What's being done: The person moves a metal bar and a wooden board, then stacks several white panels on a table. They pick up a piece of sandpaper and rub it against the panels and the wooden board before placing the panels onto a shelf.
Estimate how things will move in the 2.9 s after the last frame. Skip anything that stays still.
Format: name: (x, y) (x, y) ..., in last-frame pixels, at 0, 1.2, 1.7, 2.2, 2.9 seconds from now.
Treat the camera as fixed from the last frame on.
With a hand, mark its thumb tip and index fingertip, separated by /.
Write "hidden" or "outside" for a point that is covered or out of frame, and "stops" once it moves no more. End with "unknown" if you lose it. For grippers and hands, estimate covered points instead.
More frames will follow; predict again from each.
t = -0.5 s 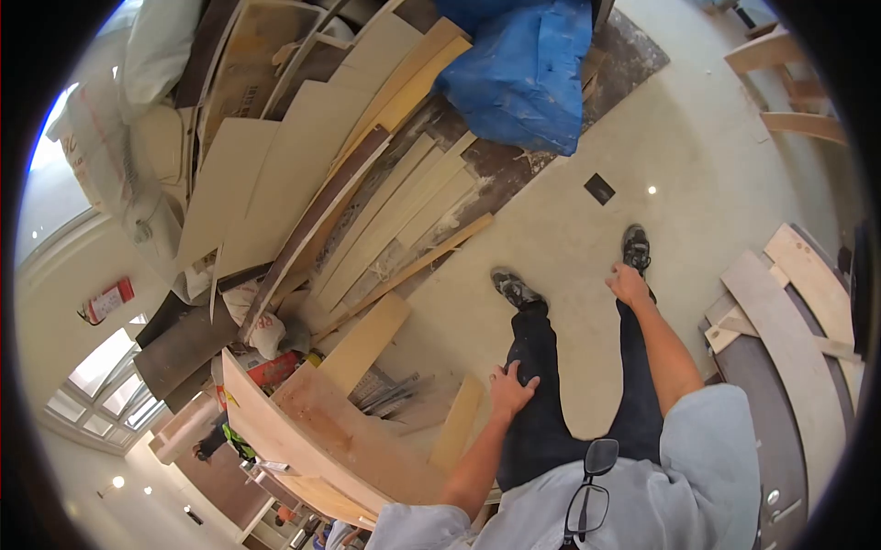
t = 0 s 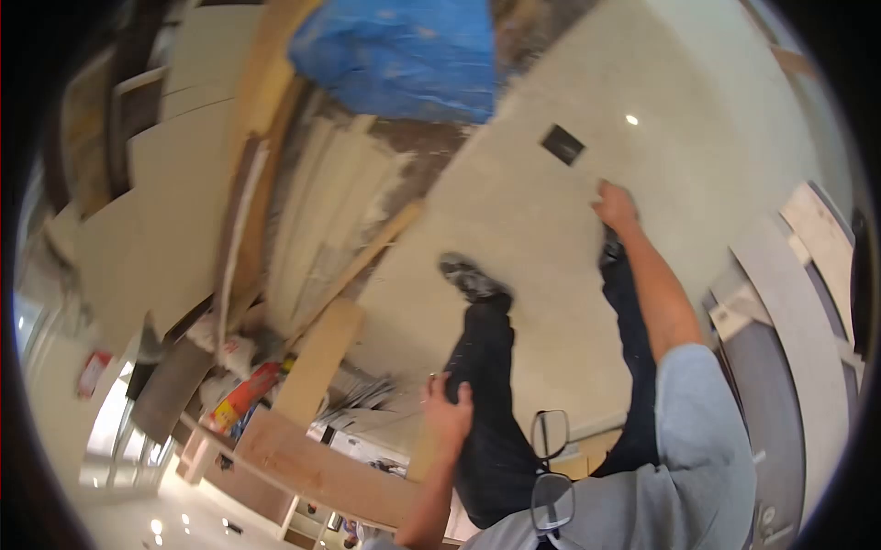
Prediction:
small black sandpaper piece: (562, 144) (522, 303) (597, 130) (375, 454) (230, 473)
left hand: (465, 387)/(447, 375) (464, 406)/(446, 394) (515, 463)/(508, 443) (408, 484)/(404, 473) (429, 513)/(433, 506)
right hand: (594, 203)/(602, 192) (542, 303)/(530, 283) (599, 184)/(560, 110) (395, 462)/(374, 431) (230, 483)/(230, 467)

